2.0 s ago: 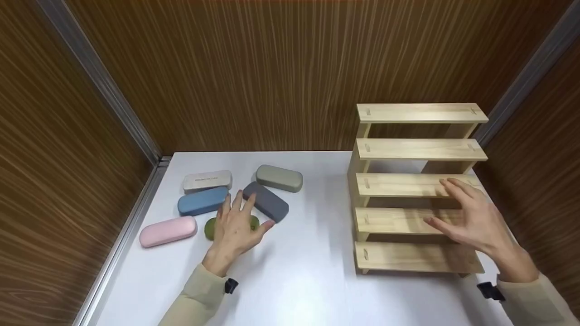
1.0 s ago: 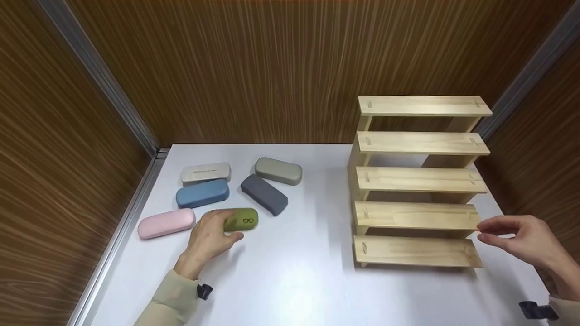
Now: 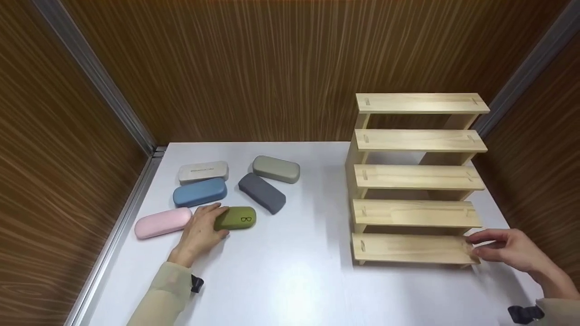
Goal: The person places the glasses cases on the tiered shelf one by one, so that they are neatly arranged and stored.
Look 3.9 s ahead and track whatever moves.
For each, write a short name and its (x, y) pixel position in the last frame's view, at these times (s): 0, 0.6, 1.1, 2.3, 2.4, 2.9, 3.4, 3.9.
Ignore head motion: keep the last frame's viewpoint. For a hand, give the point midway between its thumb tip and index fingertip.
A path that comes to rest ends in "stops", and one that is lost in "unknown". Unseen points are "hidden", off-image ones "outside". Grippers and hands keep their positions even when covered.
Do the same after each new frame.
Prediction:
olive green glasses case: (229, 218) (230, 218) (233, 217) (255, 195) (257, 191) (272, 181) (291, 163) (312, 146)
left hand: (232, 217) (230, 216) (233, 215) (256, 193) (259, 191) (274, 180) (292, 163) (312, 146)

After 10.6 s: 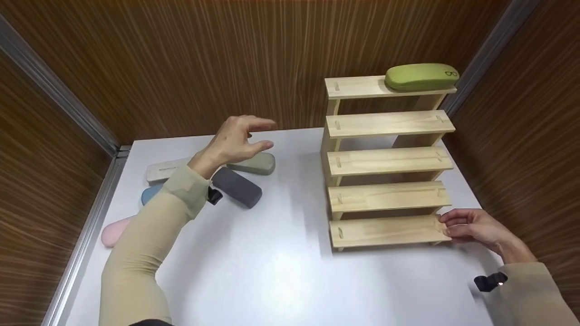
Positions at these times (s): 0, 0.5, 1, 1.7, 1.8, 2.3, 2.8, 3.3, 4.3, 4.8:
dark slate grey glasses case: (237, 187) (237, 187) (237, 187) (238, 188) (239, 188) (239, 191) (241, 192) (242, 192) (248, 168) (251, 153)
left hand: (278, 133) (257, 155) (247, 176) (245, 184) (244, 184) (241, 189) (241, 193) (243, 193) (247, 169) (250, 154)

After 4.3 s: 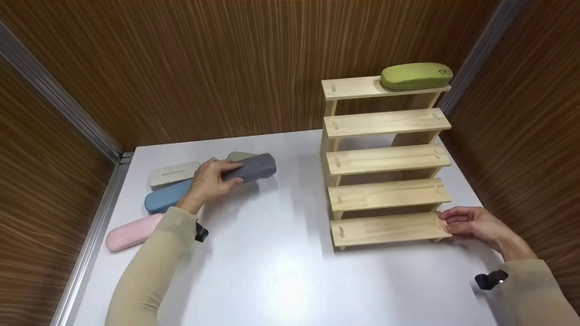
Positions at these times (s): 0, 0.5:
dark slate grey glasses case: (248, 169) (250, 154)
left hand: (248, 171) (250, 156)

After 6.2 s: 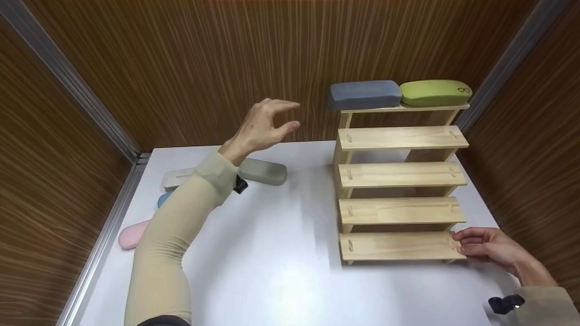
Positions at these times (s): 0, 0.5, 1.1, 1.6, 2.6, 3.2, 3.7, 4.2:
left hand: (305, 114) (280, 136) (263, 159) (259, 166) (263, 168) (263, 171) (262, 174) (264, 176)

